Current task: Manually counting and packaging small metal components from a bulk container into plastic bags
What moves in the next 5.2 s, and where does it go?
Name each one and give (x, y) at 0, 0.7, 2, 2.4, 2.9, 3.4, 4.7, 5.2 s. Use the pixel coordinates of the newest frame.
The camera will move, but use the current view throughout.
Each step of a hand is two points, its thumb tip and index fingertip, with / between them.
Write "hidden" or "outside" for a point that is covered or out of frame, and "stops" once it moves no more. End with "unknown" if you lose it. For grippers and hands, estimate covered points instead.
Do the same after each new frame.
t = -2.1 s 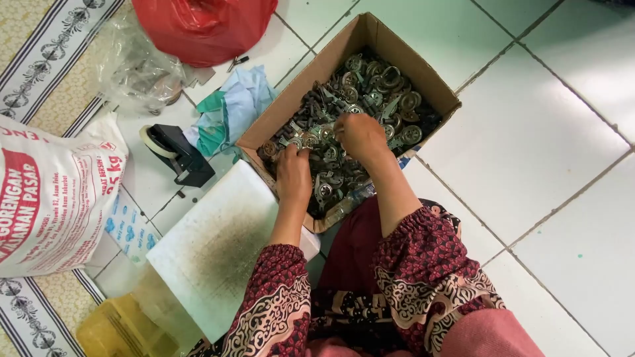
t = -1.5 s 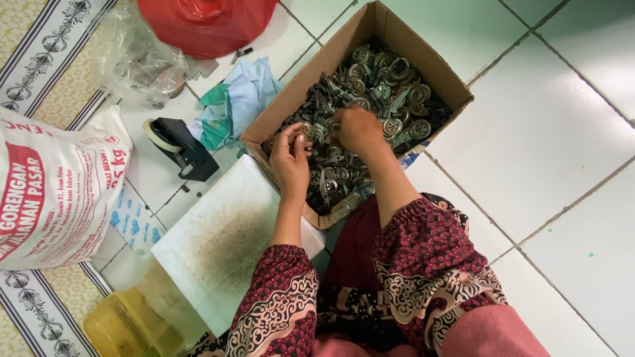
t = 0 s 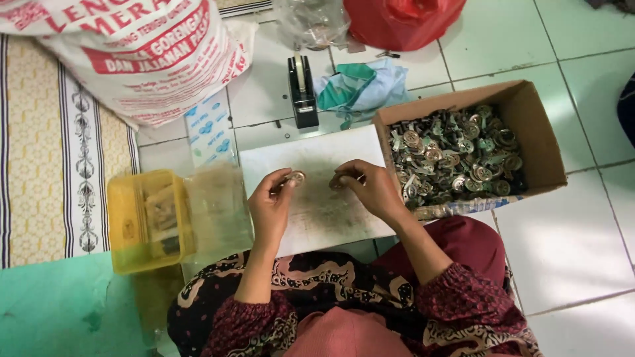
round metal disc: (297, 178) (287, 169) (304, 169) stops
round metal disc: (337, 181) (312, 175) (307, 193) (311, 191) (311, 192) (311, 192) (306, 194) (306, 194)
left hand: (293, 181)/(289, 170) (276, 174)/(274, 163) (296, 190)/(299, 179) (301, 199)/(295, 182) (303, 199)/(295, 188) (303, 200)/(296, 190) (429, 178)/(433, 163) (417, 171)/(409, 162)
right hand: (341, 181)/(337, 172) (314, 178)/(317, 165) (312, 193)/(314, 179) (323, 190)/(324, 176) (320, 194)/(324, 181) (316, 197)/(320, 182) (431, 157)/(436, 144) (438, 159)/(434, 146)

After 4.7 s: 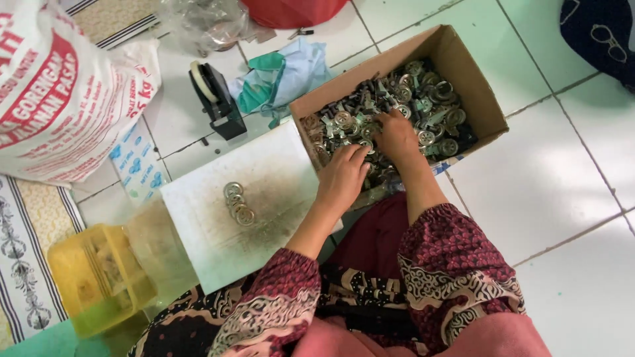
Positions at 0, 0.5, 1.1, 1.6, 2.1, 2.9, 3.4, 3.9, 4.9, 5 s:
round metal disc: hidden hidden hidden (353, 124) (354, 129) (360, 124) (278, 197) (233, 223) (225, 219) (220, 214)
round metal disc: hidden hidden (378, 115) (376, 114) (372, 116) (382, 102) (328, 130) (246, 185) (243, 199) (240, 200)
left hand: (366, 164)/(367, 147) (366, 152)/(355, 146) (369, 126)/(366, 128) (353, 126)/(353, 115) (359, 125)/(356, 119) (359, 122)/(358, 112) (278, 198)/(274, 184) (238, 224)/(238, 217) (240, 217)/(230, 202) (217, 216)/(218, 194)
right hand: (374, 136)/(376, 120) (382, 135)/(375, 123) (380, 117)/(382, 112) (377, 118)/(378, 111) (372, 120)/(370, 114) (382, 107)/(381, 100) (331, 131)/(333, 118) (250, 186)/(241, 172) (245, 199)/(242, 190) (244, 199)/(243, 191)

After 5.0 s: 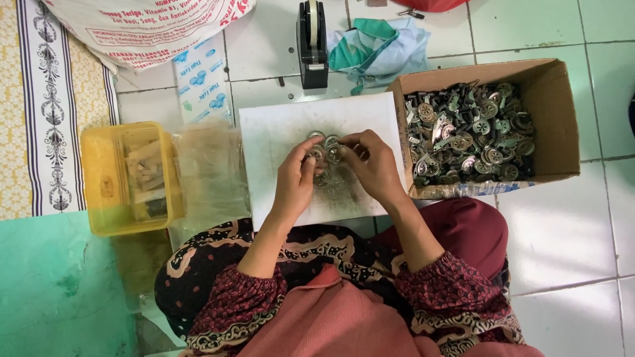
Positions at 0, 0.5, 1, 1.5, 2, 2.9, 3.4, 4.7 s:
round metal disc: (333, 149) (333, 142) (333, 142) (333, 140) (330, 136) stops
left hand: (312, 156)/(320, 135) (326, 161)/(323, 139) (316, 168)/(312, 145) (316, 169)/(313, 147) (318, 169)/(314, 148) (437, 173)/(444, 151) (472, 172)/(465, 169) (480, 240)/(470, 234)
right hand: (341, 149)/(341, 141) (345, 164)/(344, 153) (347, 142)/(347, 133) (342, 135)/(343, 131) (338, 148)/(344, 134) (478, 151)/(498, 146) (471, 144)/(471, 134) (495, 124)/(491, 113)

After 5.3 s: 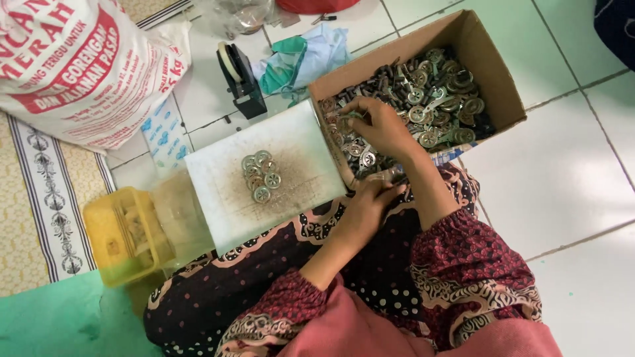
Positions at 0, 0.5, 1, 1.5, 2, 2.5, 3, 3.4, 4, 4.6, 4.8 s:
round metal disc: (346, 121) (278, 181) (289, 167) (277, 189) stops
round metal disc: hidden hidden hidden hidden hidden hidden hidden hidden hidden (385, 128) (298, 170)
left hand: (399, 199)/(402, 190) (315, 250)/(312, 251) (276, 195)/(264, 182) (265, 185)/(259, 177) (276, 201)/(259, 185) (275, 197)/(261, 182) (276, 198)/(260, 179) (311, 179)/(306, 163) (381, 151)/(384, 132) (384, 133)/(387, 124) (303, 171)/(301, 163)
right hand: (351, 124)/(342, 114) (281, 183)/(275, 174) (283, 170)/(273, 154) (274, 195)/(273, 181) (283, 184)/(283, 175) (279, 179)/(279, 173) (281, 181)/(277, 172) (390, 115)/(385, 106) (402, 139)/(403, 122) (406, 115)/(405, 109) (399, 107)/(397, 99)

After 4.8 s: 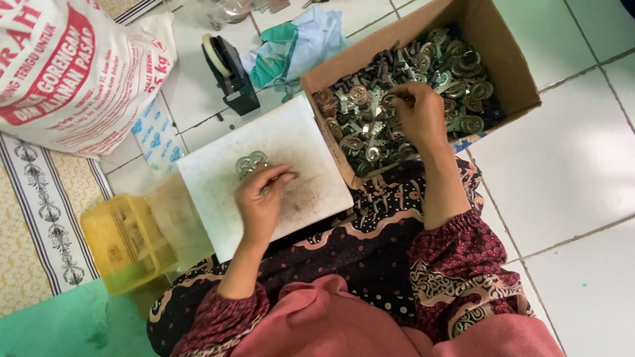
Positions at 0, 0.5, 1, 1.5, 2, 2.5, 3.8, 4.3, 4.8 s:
round metal disc: (291, 175) (240, 193) (263, 205) (261, 201) (261, 195) (262, 198) (262, 200) (267, 200) (256, 197)
round metal disc: (390, 101) (282, 187) (275, 199) (275, 196) (274, 194) (273, 191) (269, 194) (272, 195) (269, 189)
left hand: (296, 175)/(293, 167) (230, 197)/(226, 187) (253, 206)/(252, 198) (262, 210)/(250, 194) (259, 205)/(249, 190) (248, 199)/(247, 189) (267, 207)/(253, 188) (264, 206)/(256, 194) (255, 206)/(243, 191)
right hand: (396, 99)/(394, 91) (279, 192)/(274, 177) (268, 199)/(262, 192) (263, 204)/(260, 191) (261, 205)/(257, 188) (262, 203)/(257, 187) (266, 205)/(257, 182) (265, 202)/(257, 181) (261, 202)/(256, 182)

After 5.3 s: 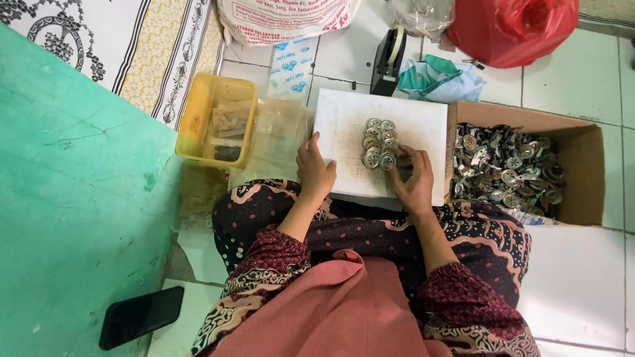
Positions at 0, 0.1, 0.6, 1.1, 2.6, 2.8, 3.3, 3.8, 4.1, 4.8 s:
left hand: (332, 162)/(316, 135) (332, 162)/(318, 136) (331, 164)/(320, 139) (442, 166)/(447, 145) (460, 158)/(474, 149) (454, 162)/(473, 161) (454, 160)/(464, 164) (454, 159)/(466, 166) (452, 161)/(462, 166) (455, 161)/(468, 167)
right hand: (390, 164)/(401, 147) (388, 168)/(398, 149) (392, 171)/(404, 151) (466, 159)/(468, 149) (510, 158)/(521, 152) (534, 165)/(563, 160) (462, 168)/(467, 150) (446, 187)/(436, 190) (461, 191)/(447, 181) (462, 194)/(461, 188)

